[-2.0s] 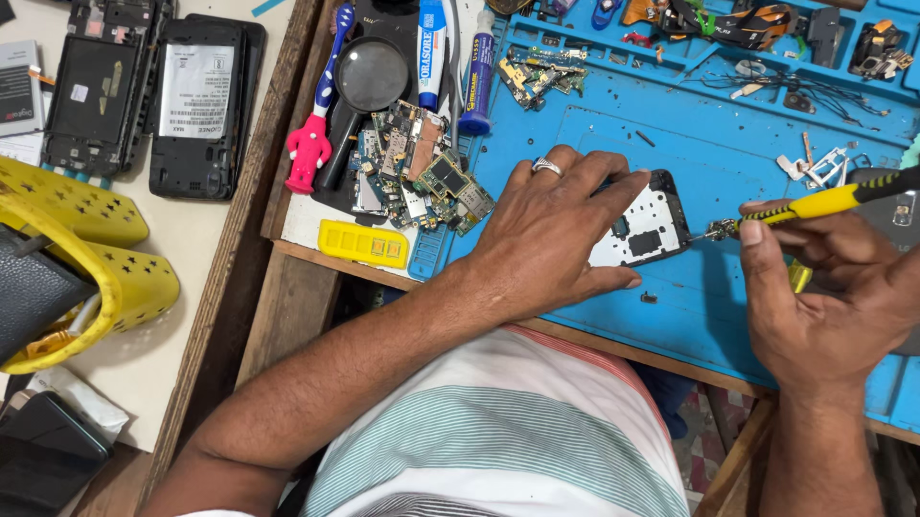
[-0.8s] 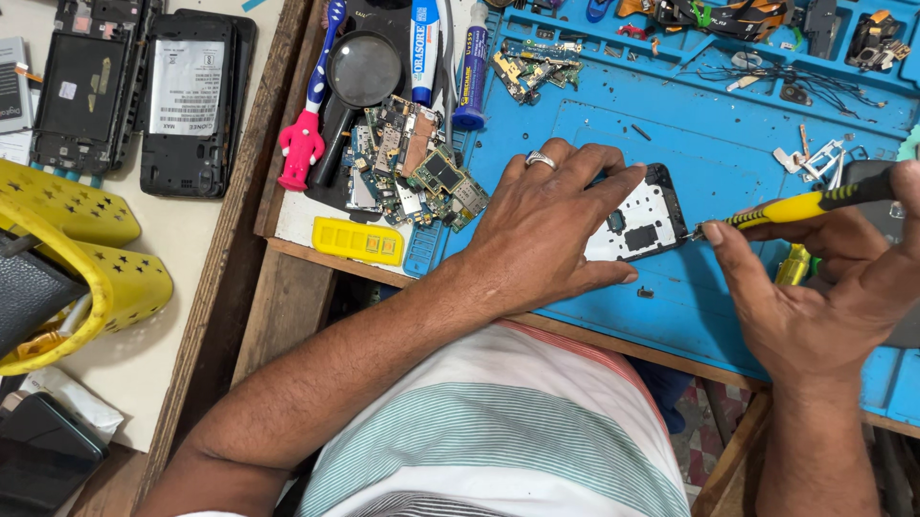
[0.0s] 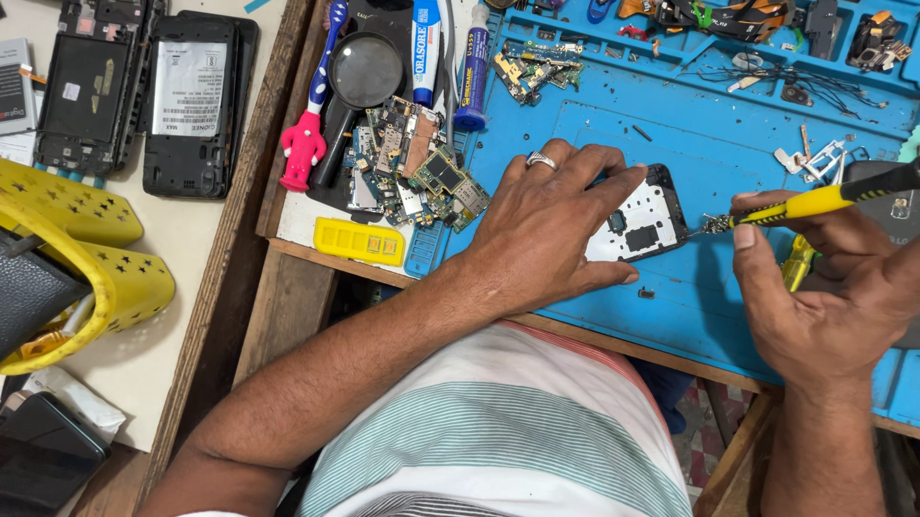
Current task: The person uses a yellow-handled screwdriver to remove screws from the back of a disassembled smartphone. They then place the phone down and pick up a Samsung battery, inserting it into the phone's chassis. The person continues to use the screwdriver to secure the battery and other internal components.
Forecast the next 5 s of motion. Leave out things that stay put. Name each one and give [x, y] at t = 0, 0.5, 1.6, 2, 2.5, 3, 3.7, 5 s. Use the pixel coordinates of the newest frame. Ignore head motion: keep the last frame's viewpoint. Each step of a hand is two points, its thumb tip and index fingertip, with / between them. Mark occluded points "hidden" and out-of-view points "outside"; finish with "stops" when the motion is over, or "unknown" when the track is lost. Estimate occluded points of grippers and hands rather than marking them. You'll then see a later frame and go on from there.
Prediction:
yellow and black screwdriver: [808, 204] [805, 212] [797, 216] [800, 213] [803, 210] [816, 203] [838, 207] [756, 188]
smartphone chassis with Samsung battery: [630, 221] [631, 221] [630, 221] [631, 222] [632, 222] [631, 220] [649, 220] [661, 235]
left hand: [627, 287]/[636, 175] [628, 286]/[638, 173] [627, 287]/[637, 175] [628, 287]/[638, 176] [628, 286]/[640, 175] [629, 285]/[639, 172] [670, 274]/[651, 256] [658, 298]/[681, 162]
right hand: [749, 236]/[906, 205] [742, 235]/[886, 202] [741, 237]/[887, 198] [743, 231]/[892, 199] [739, 226]/[892, 189] [763, 234]/[845, 204] [761, 231]/[780, 212] [753, 232]/[787, 170]

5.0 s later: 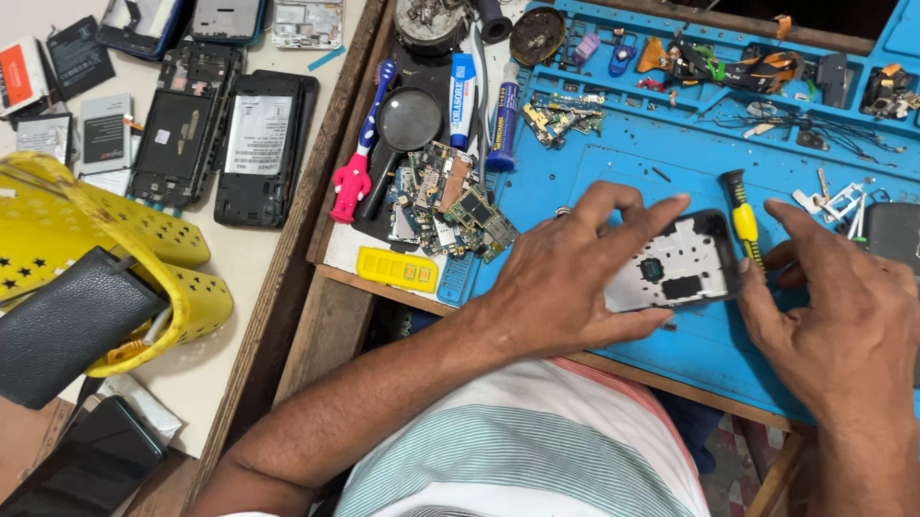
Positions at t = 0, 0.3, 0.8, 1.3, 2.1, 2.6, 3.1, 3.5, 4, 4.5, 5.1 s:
smartphone chassis with Samsung battery: [661, 267] [627, 218] [640, 210] [639, 219] [658, 206] [719, 231] [733, 232] [751, 218] [742, 211] [746, 220] [702, 231]
left hand: [661, 326]/[675, 203] [686, 210]/[654, 153] [694, 259]/[636, 103] [665, 295]/[657, 96] [687, 277]/[640, 71] [704, 334]/[715, 114] [688, 303]/[716, 109] [722, 303]/[716, 107] [701, 305]/[703, 107] [669, 319]/[742, 97] [703, 348]/[715, 106]
right hand: [750, 267]/[774, 211] [664, 330]/[689, 261] [665, 322]/[686, 280] [682, 312]/[695, 276] [676, 301]/[706, 240] [738, 284]/[743, 261] [734, 276]/[737, 256] [750, 267]/[752, 244] [746, 263]/[742, 244] [751, 279]/[745, 247] [748, 278]/[743, 245]

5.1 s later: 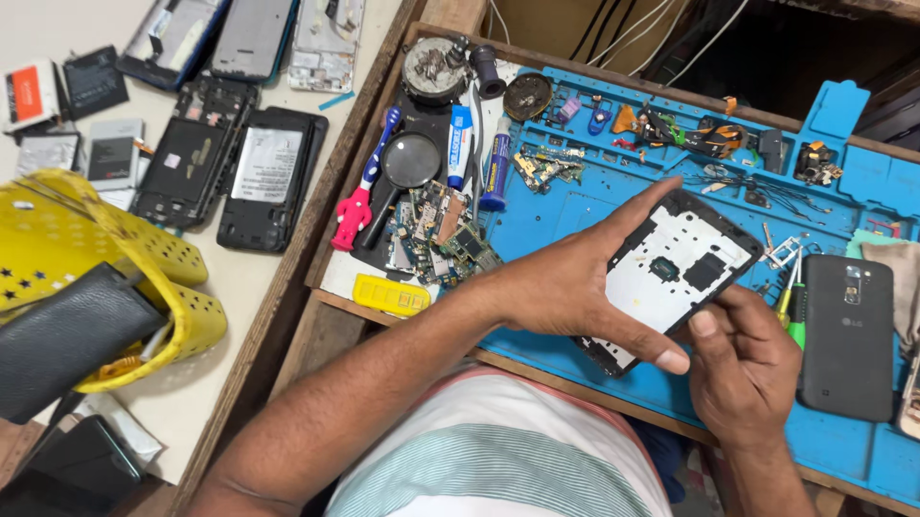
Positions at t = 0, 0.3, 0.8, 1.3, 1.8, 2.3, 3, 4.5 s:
yellow and black screwdriver: [701, 281] [701, 281] [701, 281] [701, 281] [701, 281] [701, 281] [698, 273] [703, 303]
smartphone chassis with Samsung battery: [666, 276] [641, 278] [609, 297] [609, 292] [610, 309] [602, 317] [612, 333] [602, 312]
translucent yellow screwdriver: [783, 304] [783, 304] [768, 337] [808, 272] [744, 339] [794, 295] hidden hidden
left hand: [668, 371]/[676, 173] [648, 364]/[662, 198] [650, 278]/[652, 236] [593, 351]/[613, 255] [589, 363]/[623, 266] [583, 374]/[614, 263] [575, 377]/[631, 287] [590, 373]/[613, 260]
right hand: [704, 320]/[699, 292] [702, 346]/[697, 325] [733, 369]/[770, 340] [793, 372]/[809, 358] [747, 352]/[754, 338] [799, 343]/[800, 338] [709, 293]/[729, 285] [673, 310]/[698, 298]

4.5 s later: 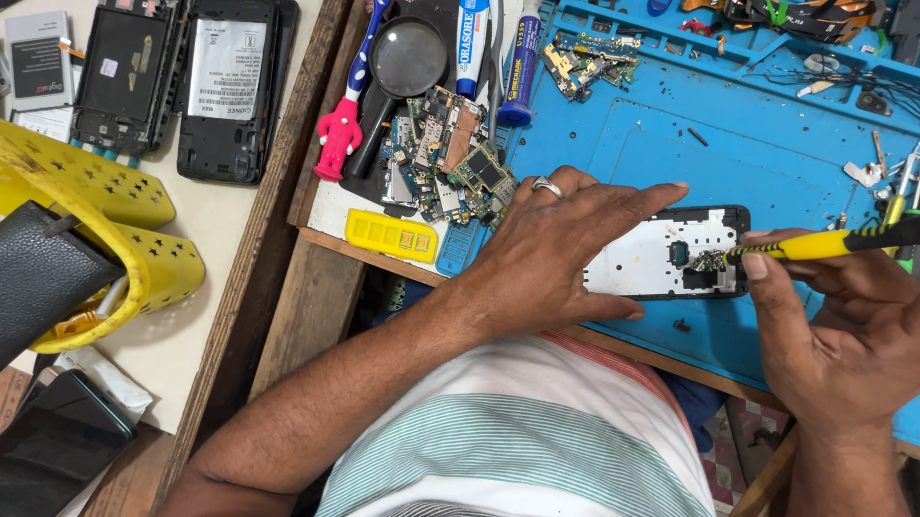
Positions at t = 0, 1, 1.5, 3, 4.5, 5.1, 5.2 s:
right hand: [756, 250]/[797, 235] [746, 267]/[885, 224] [730, 262]/[883, 221] [738, 262]/[881, 213] [735, 252]/[898, 215] [735, 262]/[899, 200] [740, 262]/[906, 209]

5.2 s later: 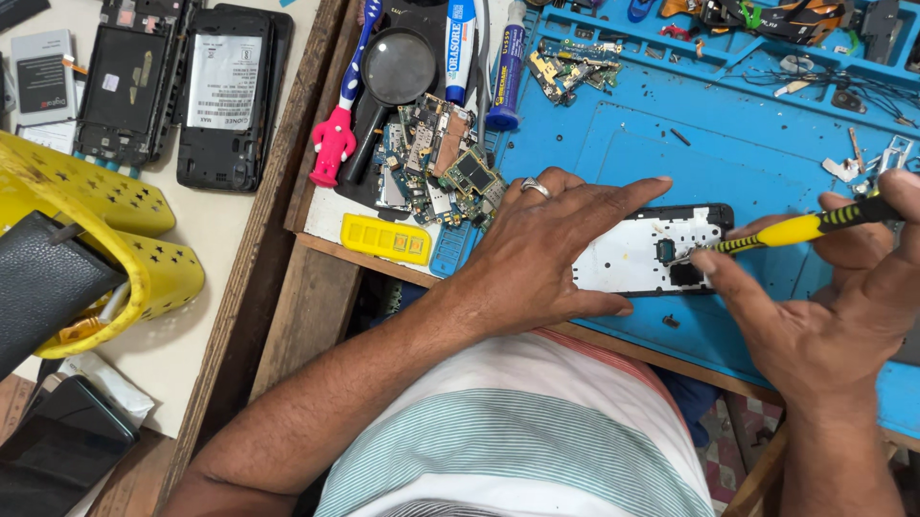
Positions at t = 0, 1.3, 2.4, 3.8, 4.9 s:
yellow and black screwdriver: [788, 231] [782, 235] [788, 238] [770, 241] [852, 238]
left hand: [625, 324]/[662, 185] [619, 323]/[659, 186] [624, 320]/[658, 182] [628, 320]/[660, 183] [639, 329]/[665, 206]
right hand: [726, 260]/[877, 203] [725, 257]/[871, 190] [734, 253]/[881, 213] [716, 258]/[849, 207] [773, 247]/[785, 260]

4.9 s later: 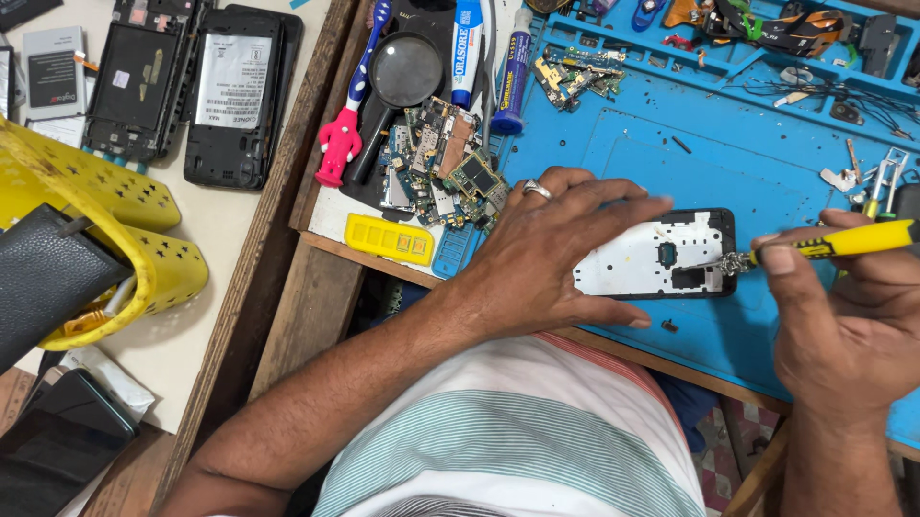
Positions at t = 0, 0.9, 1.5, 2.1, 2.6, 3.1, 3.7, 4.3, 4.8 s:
yellow and black screwdriver: [848, 243] [887, 224] [906, 222] [789, 311] stops
smartphone chassis with Samsung battery: [648, 254] [676, 254] [679, 248] [690, 224] [687, 221] [659, 232] [613, 208] [622, 175] [625, 179]
dark blue phone back cover: hidden hidden hidden hidden [727, 219] [725, 222] [890, 179] [820, 176] [850, 167]
left hand: [638, 331]/[664, 209] [688, 293]/[676, 283] [684, 305]/[677, 236] [686, 305]/[673, 154] [684, 295]/[676, 167] [674, 286]/[684, 180] [607, 210]/[654, 191] [579, 134]/[661, 140] [595, 156]/[648, 170]
right hand: [770, 251]/[782, 263] [829, 223]/[823, 227] [855, 236]/[870, 255] [771, 255]/[865, 185] [667, 329]/[711, 217] [747, 286]/[765, 210] outside [855, 229]/[918, 175] [869, 241]/[915, 195]

